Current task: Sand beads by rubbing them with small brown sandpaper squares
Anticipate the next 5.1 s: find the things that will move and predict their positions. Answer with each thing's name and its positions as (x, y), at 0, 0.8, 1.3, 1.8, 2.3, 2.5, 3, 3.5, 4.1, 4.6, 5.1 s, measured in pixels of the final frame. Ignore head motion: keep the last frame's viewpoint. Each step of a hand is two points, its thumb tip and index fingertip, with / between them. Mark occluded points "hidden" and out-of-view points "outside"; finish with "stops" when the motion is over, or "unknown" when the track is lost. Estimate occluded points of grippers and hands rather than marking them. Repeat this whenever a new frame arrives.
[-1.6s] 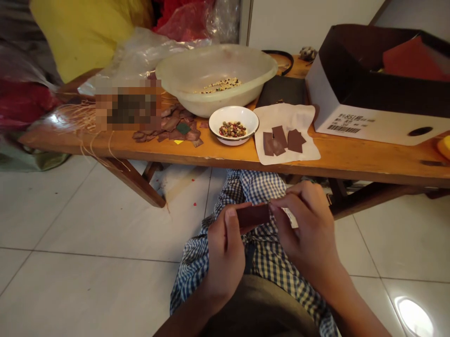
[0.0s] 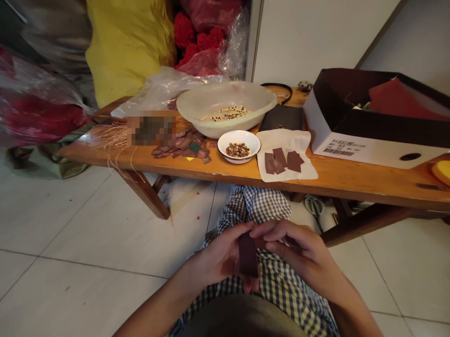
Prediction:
small brown sandpaper piece: (247, 255) (240, 224) (216, 232) (226, 234) (225, 237) (226, 235) (224, 234) (223, 234) (223, 233) (218, 232) (221, 230)
tiny bead: (264, 246) (259, 250) (250, 245) (243, 240) hidden hidden hidden hidden hidden hidden hidden
left hand: (253, 223)/(268, 259) (215, 216)/(230, 190) (197, 212)/(221, 225) (205, 211)/(231, 233) (209, 213)/(232, 241) (210, 212)/(230, 241) (207, 211)/(226, 242) (204, 212)/(227, 244) (199, 214)/(229, 247) (186, 218)/(225, 246) (190, 215)/(228, 241)
right hand: (268, 243)/(269, 248) (260, 270)/(257, 262) (259, 259)/(260, 255) (249, 242)/(246, 245) (250, 238)/(244, 242) (249, 235)/(243, 241) (248, 239)/(241, 243) (247, 240)/(241, 244) (249, 238)/(244, 242) (250, 238)/(246, 243) (248, 236)/(244, 240)

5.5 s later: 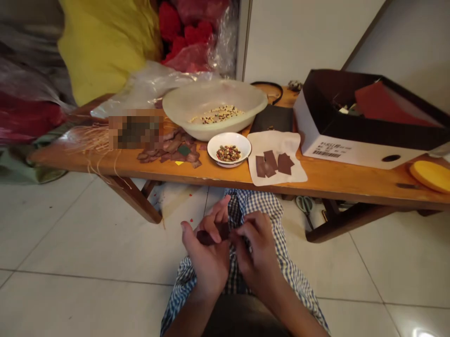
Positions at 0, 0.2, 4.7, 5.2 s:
small brown sandpaper piece: (213, 235) (199, 243) hidden hidden
left hand: (182, 220)/(215, 247) (166, 236)/(207, 260) unknown
right hand: (244, 234)/(239, 239) (256, 200)/(253, 204) (202, 108)/(204, 110) (200, 118)/(202, 117)

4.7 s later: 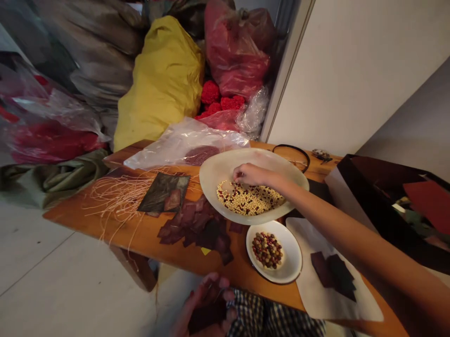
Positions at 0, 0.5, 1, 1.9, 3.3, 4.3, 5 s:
right hand: (237, 180)/(237, 180) (230, 184)/(231, 181) (248, 180)/(248, 180) outside outside outside unknown

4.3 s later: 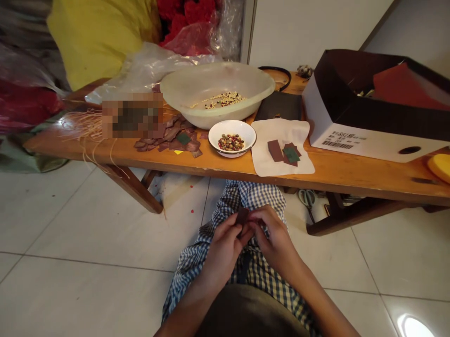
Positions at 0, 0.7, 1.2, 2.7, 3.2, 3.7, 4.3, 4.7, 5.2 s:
small brown sandpaper piece: (242, 218) (236, 223) (235, 227) (239, 231) (244, 238) (243, 241) (244, 236) stops
left hand: (244, 224)/(242, 216) (241, 233)/(243, 213) (242, 236)/(246, 218) (241, 240)/(241, 222) (249, 246)/(249, 237) (247, 246)/(250, 236) (250, 243)/(254, 232) stops
right hand: (254, 222)/(249, 222) (290, 245)/(286, 235) (292, 258)/(290, 252) (258, 244)/(254, 238) (253, 234)/(247, 235) (250, 235)/(246, 239) (253, 230)/(249, 237) (257, 229)/(252, 236) (257, 230)/(252, 235)

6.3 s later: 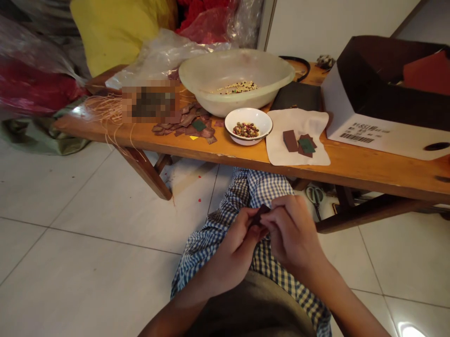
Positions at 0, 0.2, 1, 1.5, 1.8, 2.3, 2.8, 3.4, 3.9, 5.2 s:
left hand: (261, 226)/(266, 218) (262, 226)/(267, 219) (259, 222)/(263, 217) (259, 223)/(263, 215) (260, 223)/(270, 208) (259, 220)/(271, 206) (261, 222)/(274, 207) (262, 225)/(276, 210) (261, 227)/(276, 213) (261, 229)/(270, 213)
right hand: (273, 218)/(266, 223) (271, 216)/(266, 222) (272, 215)/(269, 220) (270, 212)/(266, 217) (267, 209)/(262, 216) (265, 209)/(260, 217) (270, 210)/(265, 216) (278, 209)/(272, 213) (282, 211)/(279, 213) (277, 212)/(272, 217)

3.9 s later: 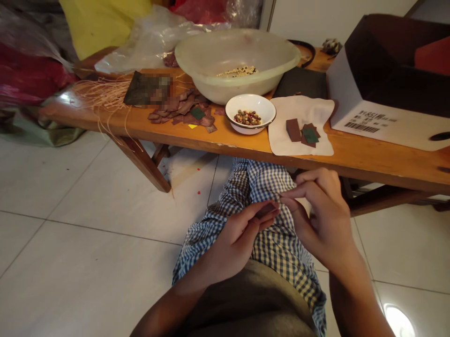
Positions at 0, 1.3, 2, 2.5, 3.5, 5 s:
small brown sandpaper piece: (266, 211) (263, 210) (258, 205) (258, 203) (256, 203) (261, 203)
left hand: (264, 216)/(279, 203) (263, 219)/(273, 203) (265, 212)/(273, 199) (264, 212)/(271, 197) (262, 214)/(269, 202) (272, 215)/(277, 207)
right hand: (286, 200)/(282, 202) (279, 201)/(275, 206) (280, 198)/(276, 199) (279, 200)/(273, 204) (270, 208)/(262, 211) (273, 206)/(268, 210)

